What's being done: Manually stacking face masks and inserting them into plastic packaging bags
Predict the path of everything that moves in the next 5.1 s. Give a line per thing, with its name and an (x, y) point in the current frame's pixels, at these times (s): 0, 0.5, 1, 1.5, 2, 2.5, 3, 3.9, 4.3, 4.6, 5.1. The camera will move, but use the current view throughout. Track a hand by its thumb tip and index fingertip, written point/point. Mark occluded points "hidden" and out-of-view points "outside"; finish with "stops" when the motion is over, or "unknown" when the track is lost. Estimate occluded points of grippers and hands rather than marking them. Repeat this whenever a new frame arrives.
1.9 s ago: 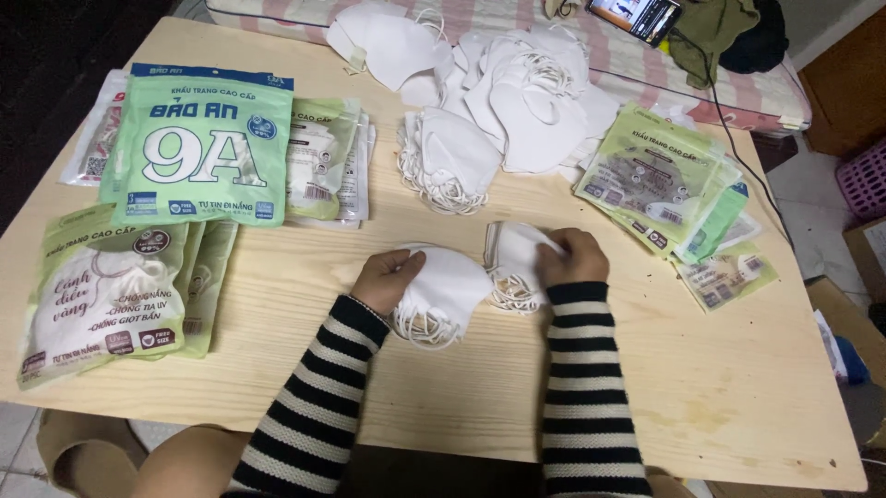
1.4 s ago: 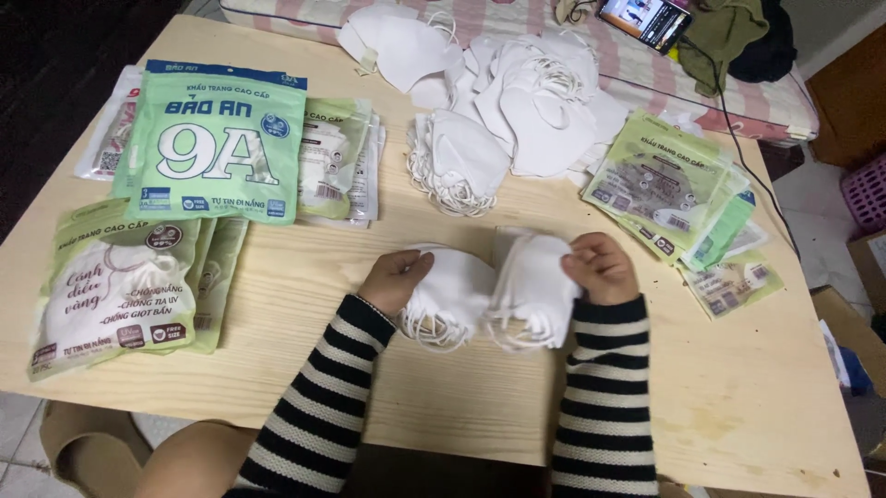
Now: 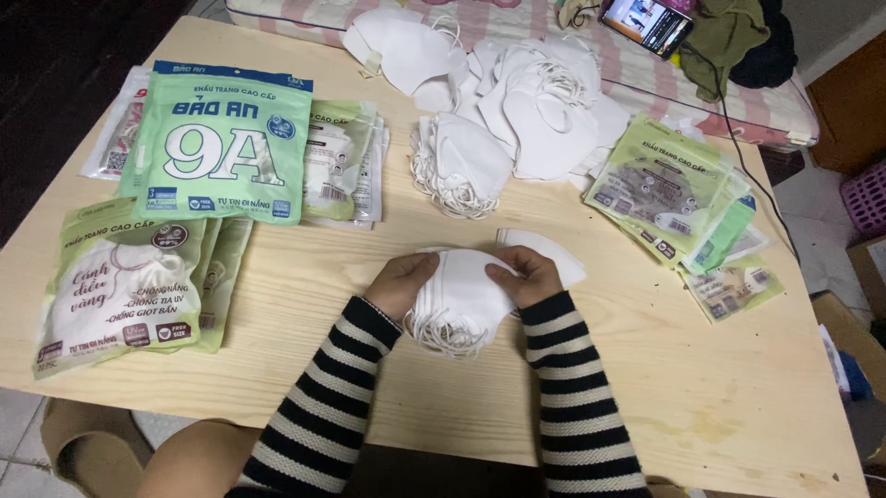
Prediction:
thick stack of white face masks: (454, 300) (453, 301) (449, 284) (447, 277) (441, 278) (430, 301) (443, 293) (440, 291) (443, 272) (449, 268) (444, 282)
small bunch of white face masks: (547, 253) (547, 253) (547, 253) (529, 266) (532, 265) (484, 287) (510, 268) hidden hidden hidden hidden
left hand: (438, 256)/(451, 258) (444, 253)/(461, 259) (431, 263)/(423, 216) (428, 264)/(453, 261) (415, 257)/(427, 242) (424, 242)/(443, 255) (426, 251)/(437, 256) (419, 244)/(426, 228) (394, 218)/(424, 213) (387, 230)/(421, 213) (437, 216)/(433, 245)
right hand: (486, 266)/(493, 255) (472, 268)/(476, 250) (539, 246)/(542, 235) (539, 264)/(572, 239) (557, 249)/(563, 244) (507, 255)/(519, 239) (545, 248)/(552, 242) (461, 284)/(466, 272) (456, 259)/(454, 256) (474, 255)/(461, 259) (458, 294)/(460, 262)

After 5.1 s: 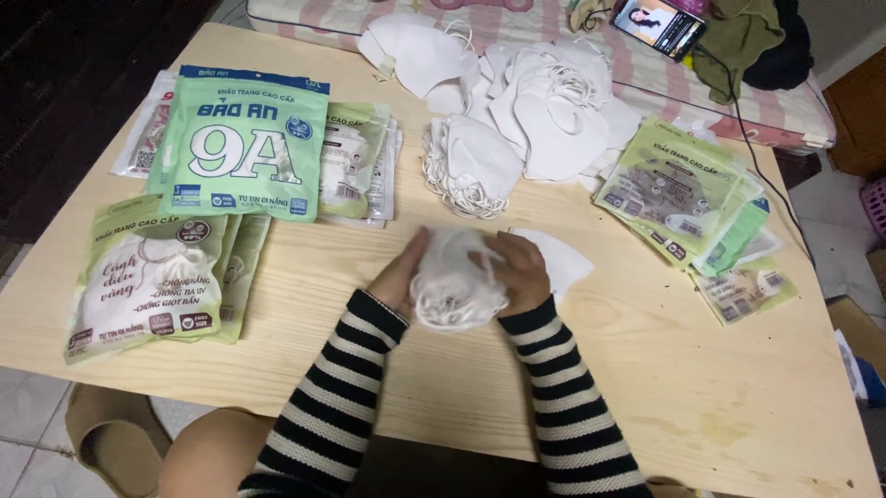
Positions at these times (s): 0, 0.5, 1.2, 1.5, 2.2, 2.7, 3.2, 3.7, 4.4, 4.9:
thick stack of white face masks: (455, 279) (463, 285) (435, 281) (420, 297) (426, 298) stops
left hand: (450, 213)/(445, 243) (450, 272)/(455, 241) (399, 224)/(436, 229) (397, 217)/(437, 250) (412, 222)/(439, 247) (408, 230)/(431, 246) (409, 228)/(430, 245) (408, 229)/(428, 249) (406, 231)/(426, 250) (399, 234)/(422, 253)
right hand: (469, 292)/(471, 259) (521, 259)/(541, 209) (425, 310)/(444, 276) (431, 315)/(434, 281) (444, 301)/(451, 262) (438, 312)/(440, 285) (462, 295)/(457, 263) (441, 312)/(445, 278) (438, 311)/(444, 275) (447, 297)/(444, 275)

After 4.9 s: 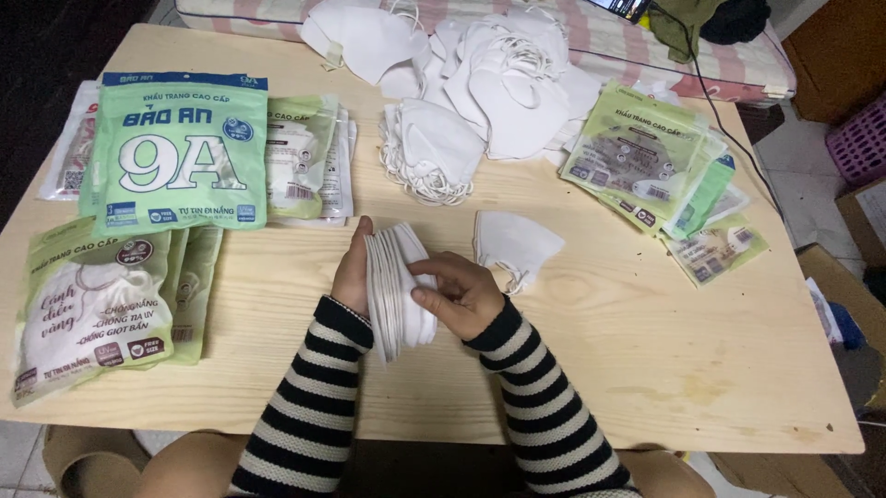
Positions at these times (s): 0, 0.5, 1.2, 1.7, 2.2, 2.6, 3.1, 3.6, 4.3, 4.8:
left hand: (364, 229)/(390, 246) (371, 225)/(393, 242) (373, 221)/(406, 238) (378, 219)/(399, 238) (377, 220)/(398, 238) (381, 219)/(401, 237) (380, 224)/(398, 240) (380, 221)/(399, 237) (386, 214)/(396, 231) (387, 214)/(396, 232)
right hand: (412, 291)/(407, 268) (410, 301)/(408, 267) (424, 282)/(418, 245) (415, 300)/(414, 265) (422, 281)/(410, 259) (412, 299)/(415, 255) (412, 297)/(416, 251) (425, 284)/(414, 253) (421, 281)/(417, 244) (423, 278)/(412, 264)

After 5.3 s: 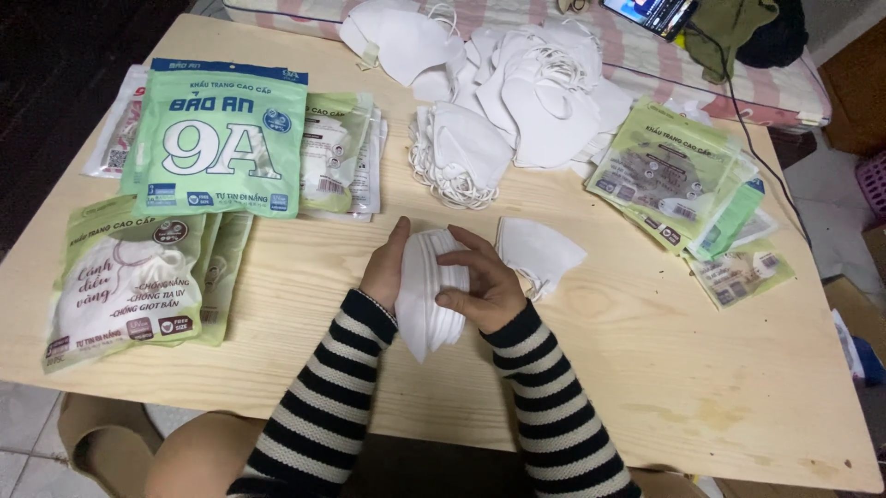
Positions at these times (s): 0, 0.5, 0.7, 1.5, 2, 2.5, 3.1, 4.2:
thick stack of white face masks: (431, 292) (467, 249) (560, 203) (402, 222) (383, 218) (391, 224) (392, 220) (436, 288)
single white face mask: hidden (443, 290) (460, 285) (455, 277) (495, 268) (573, 207) stops
green plastic mask bag: (662, 172) (662, 172) (662, 172) (662, 172) (662, 172) (663, 173) (672, 184) (467, 356)
left hand: (414, 215)/(421, 236) (410, 221)/(416, 219) (404, 227)/(395, 212) (401, 251)/(393, 239) (390, 247)/(384, 226) (397, 246)/(399, 243) (398, 246)/(401, 239) (436, 314)/(437, 306)
right hand: (436, 297)/(442, 259) (475, 259)/(492, 219) (561, 238)/(591, 225) (446, 307)/(451, 272) (495, 269)/(491, 256) (662, 236)/(677, 205) (703, 219)/(716, 206) (549, 278)/(488, 250)

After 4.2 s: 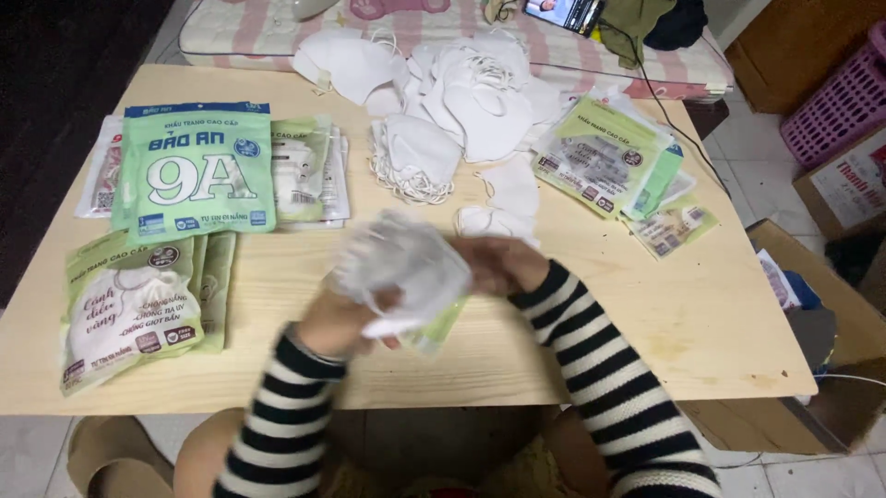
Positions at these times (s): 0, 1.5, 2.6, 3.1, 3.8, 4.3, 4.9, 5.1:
thick stack of white face masks: (403, 271) (435, 302) (389, 341) hidden hidden hidden hidden hidden
thin pile of white face masks: (491, 225) (491, 225) (491, 225) (491, 225) (491, 225) (491, 241) (466, 276) (468, 275)
green plastic mask bag: (438, 325) (357, 302) (404, 339) (168, 198) (181, 172) stops
left hand: (405, 291)/(407, 288) (388, 298)/(385, 277) (367, 339)/(362, 328) (183, 261)/(141, 225) (356, 237)/(335, 204) (429, 257)/(433, 245) (412, 251)/(415, 240) (415, 250)/(418, 238)
right hand: (497, 247)/(447, 236) (436, 304)/(439, 284) (451, 276)/(448, 258) (449, 266)/(443, 254) (533, 232)/(532, 223) (509, 246)/(535, 229) (479, 255)/(478, 243) (487, 245)/(485, 235)

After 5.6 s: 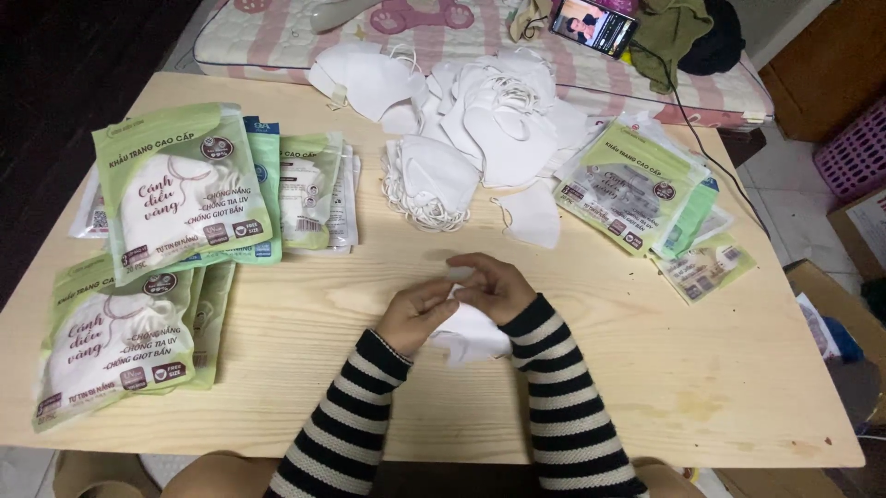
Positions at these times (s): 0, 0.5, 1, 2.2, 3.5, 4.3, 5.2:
thin pile of white face masks: (471, 333) (471, 333) (471, 333) (471, 333) (480, 302) (456, 308) (487, 302)
folded white face mask: (460, 281) (442, 292) (419, 274) (433, 301) (413, 275) (436, 297) (402, 274)
left hand: (458, 301)/(461, 281) (408, 273)/(413, 269) (380, 264)/(380, 262) (410, 280)/(414, 273) (390, 273)/(394, 251) (426, 283)/(434, 267) (359, 261)/(362, 250)
right hand: (457, 293)/(450, 264) (510, 260)/(507, 252) (485, 270)/(482, 258) (456, 278)/(449, 258) (506, 273)/(511, 261) (466, 280)/(470, 273) (495, 286)/(503, 270)

